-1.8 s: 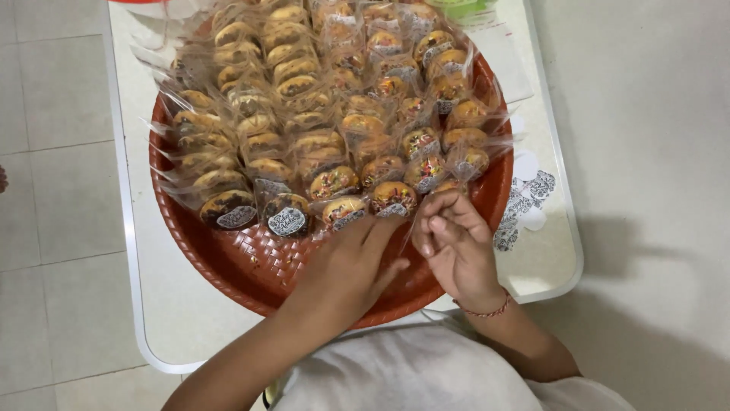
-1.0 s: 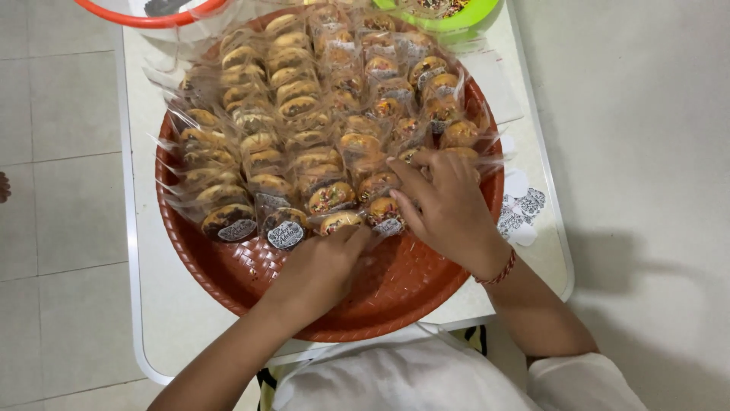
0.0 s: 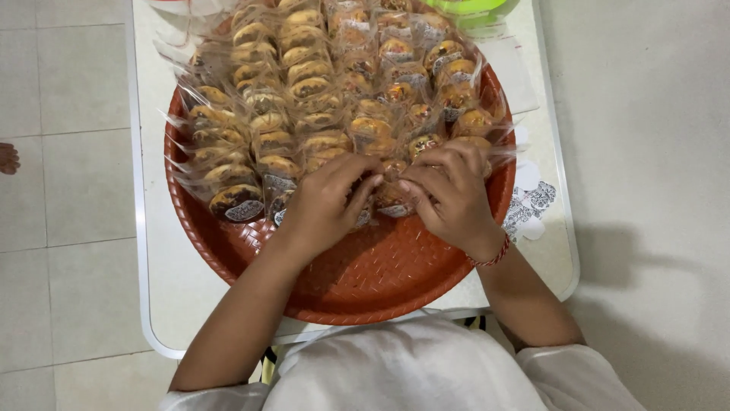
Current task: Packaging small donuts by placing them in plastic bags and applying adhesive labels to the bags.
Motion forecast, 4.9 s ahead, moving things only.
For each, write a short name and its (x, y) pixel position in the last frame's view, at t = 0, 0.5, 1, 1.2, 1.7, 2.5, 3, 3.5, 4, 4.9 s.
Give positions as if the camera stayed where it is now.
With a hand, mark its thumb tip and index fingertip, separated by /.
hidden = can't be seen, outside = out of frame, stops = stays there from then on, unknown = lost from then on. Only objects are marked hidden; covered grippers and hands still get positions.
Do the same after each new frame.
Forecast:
left hand: (378, 181)/(387, 167) (414, 217)/(404, 193) (390, 210)/(391, 208) (372, 196)/(368, 192) (366, 184)/(363, 182) (354, 169)/(356, 163) (382, 193)/(383, 173) (397, 225)/(394, 200) (387, 202)/(386, 195) (375, 185)/(371, 180)
right hand: (402, 179)/(403, 176) (408, 178)/(406, 167) (400, 205)/(391, 189) (396, 199)/(386, 188) (381, 252)/(365, 251) (393, 194)/(395, 167) (414, 202)/(418, 197) (411, 214)/(396, 206) (401, 210)/(384, 202) (419, 171)/(386, 185)

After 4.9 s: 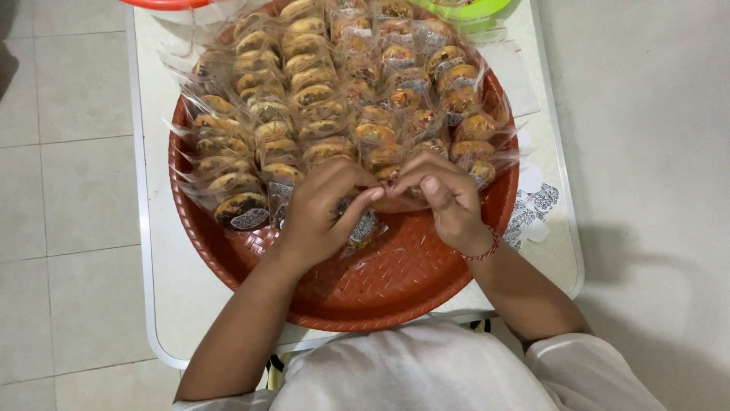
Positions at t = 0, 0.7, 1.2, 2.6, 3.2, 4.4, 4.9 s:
bagged sprinkle donut with label: (395, 199) (404, 193) (401, 195) (408, 196) (401, 197) (344, 183) (331, 177)
left hand: (384, 191)/(380, 187) (385, 194)/(380, 192) (382, 194)/(381, 192) (381, 195)/(379, 194) (385, 198)/(385, 202) (304, 164)/(309, 162) (275, 160)/(285, 165)
right hand: (428, 177)/(394, 192) (381, 207)/(387, 188) (390, 189)/(384, 188) (384, 200)/(382, 188) (402, 188)/(393, 191) (482, 134)/(484, 134) (471, 140)/(477, 136)

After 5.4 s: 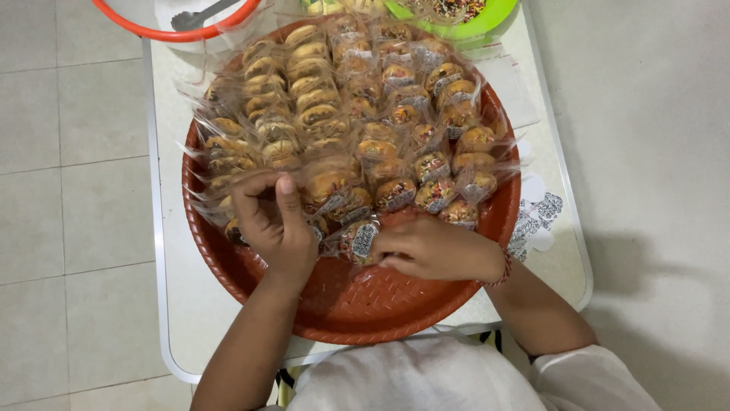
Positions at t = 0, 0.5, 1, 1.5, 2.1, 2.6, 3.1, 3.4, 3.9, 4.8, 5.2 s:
bagged sprinkle donut with label: (326, 191) (329, 190) (350, 204) (367, 229) (369, 210) (373, 208) (376, 206) (379, 199) (378, 200) (388, 206) (389, 204)
left hand: (278, 178)/(282, 181) (282, 178)/(286, 180) (306, 178)/(308, 178) (343, 189)/(342, 187) (334, 185)/(333, 175) (355, 187)/(348, 184) (365, 192)/(355, 192) (363, 191)/(357, 185) (359, 192)/(351, 190) (356, 198)/(365, 197) (361, 205)/(378, 197)
right hand: (384, 260)/(372, 260) (398, 264)/(397, 266) (397, 213)/(386, 210) (395, 210)/(395, 192) (408, 189)/(408, 188) (409, 184)/(411, 182) (392, 207)/(386, 184) (396, 193)/(391, 180) (407, 187)/(394, 174) (423, 180)/(429, 181) (425, 180)/(410, 184)

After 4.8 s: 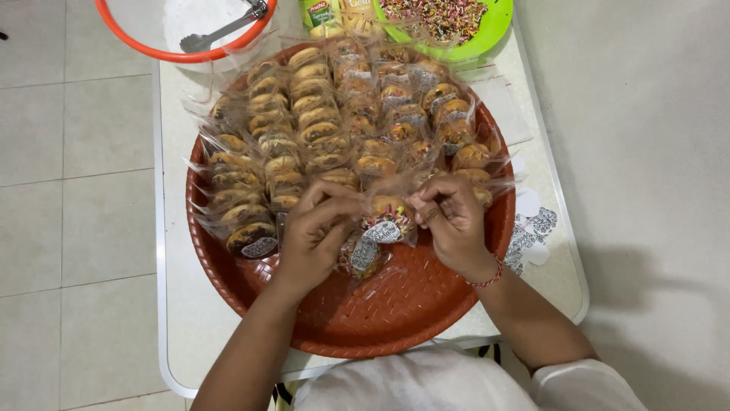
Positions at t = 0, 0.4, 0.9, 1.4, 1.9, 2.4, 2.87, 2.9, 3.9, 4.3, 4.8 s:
bagged sprinkle donut with label: (387, 219) (387, 218) (376, 214) (376, 215) (381, 202) (378, 193) (379, 194) (379, 194) (381, 206) (383, 210) (382, 204)
left hand: (355, 211)/(364, 211) (360, 218)/(377, 211) (354, 212)/(366, 199) (361, 214)/(368, 197) (371, 215)/(370, 179) (367, 205)/(360, 166) (364, 205)/(362, 175) (365, 206)/(362, 175) (374, 217)/(363, 201) (376, 221)/(366, 209) (371, 216)/(363, 202)
right hand: (420, 195)/(426, 196) (422, 194)/(408, 199) (411, 207)/(395, 199) (397, 215)/(387, 199) (398, 210)/(399, 175) (390, 209)/(400, 170) (391, 206)/(401, 168) (391, 206)/(401, 169) (389, 214)/(405, 203) (390, 221)/(403, 202) (395, 216)/(415, 188)

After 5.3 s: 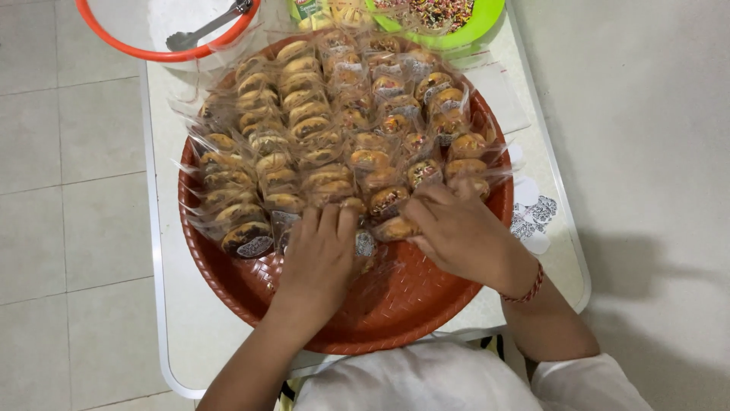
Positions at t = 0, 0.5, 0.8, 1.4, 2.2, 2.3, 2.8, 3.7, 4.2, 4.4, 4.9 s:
bagged sprinkle donut with label: hidden hidden hidden hidden (454, 227) (454, 225) (427, 238) (385, 227) (378, 227) (375, 228) (361, 241)
bagged sprinkle donut with label: (362, 248) hidden hidden hidden (359, 235) (358, 235) (345, 245) stops
left hand: (363, 260)/(351, 220) (360, 239)/(357, 235) (355, 235)/(354, 229) (354, 235)/(354, 229) (366, 255)/(351, 224) (368, 251)/(351, 221) (393, 265)/(371, 216) (363, 214)/(361, 215) (340, 201)/(338, 190) (352, 210)/(353, 186) (345, 204)/(352, 205)
right hand: (416, 235)/(409, 214) (414, 227)/(401, 205) (404, 221)/(394, 211) (401, 233)/(397, 212) (452, 239)/(474, 214) (442, 243)/(473, 222) (419, 271)/(436, 231) (384, 262)/(406, 208) (401, 223)/(390, 204) (385, 223)/(378, 205) (416, 249)/(379, 217)

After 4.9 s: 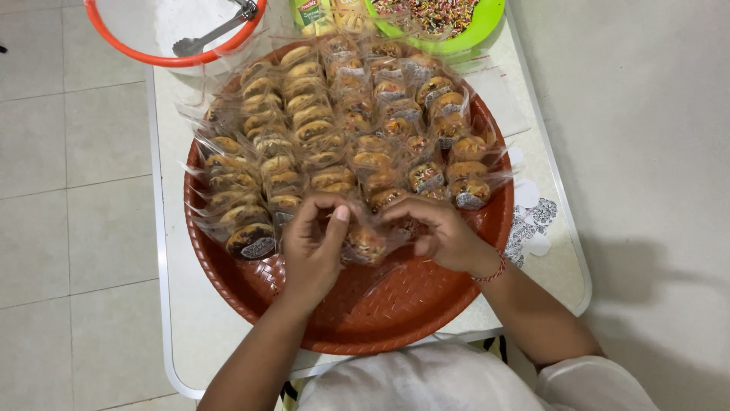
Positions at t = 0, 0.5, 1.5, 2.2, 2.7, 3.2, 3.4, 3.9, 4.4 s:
bagged sprinkle donut with label: (365, 242) (359, 246) (369, 237) (321, 209) (331, 211) (332, 212) (335, 213) (351, 223) (360, 232)
left hand: (349, 205)/(356, 206) (367, 213)/(363, 215) (372, 218)/(368, 223) (277, 190)/(282, 194) (290, 189)/(293, 195) (292, 191)/(294, 196) (294, 192)/(296, 197) (313, 197)/(315, 202) (340, 205)/(337, 207)
right hand: (419, 249)/(382, 218) (378, 204)/(372, 206) (379, 214)/(376, 214) (470, 158)/(471, 155) (397, 266)/(389, 262) (413, 254)/(412, 257) (412, 267)/(409, 263) (388, 231)/(391, 217) (377, 228)/(377, 214)

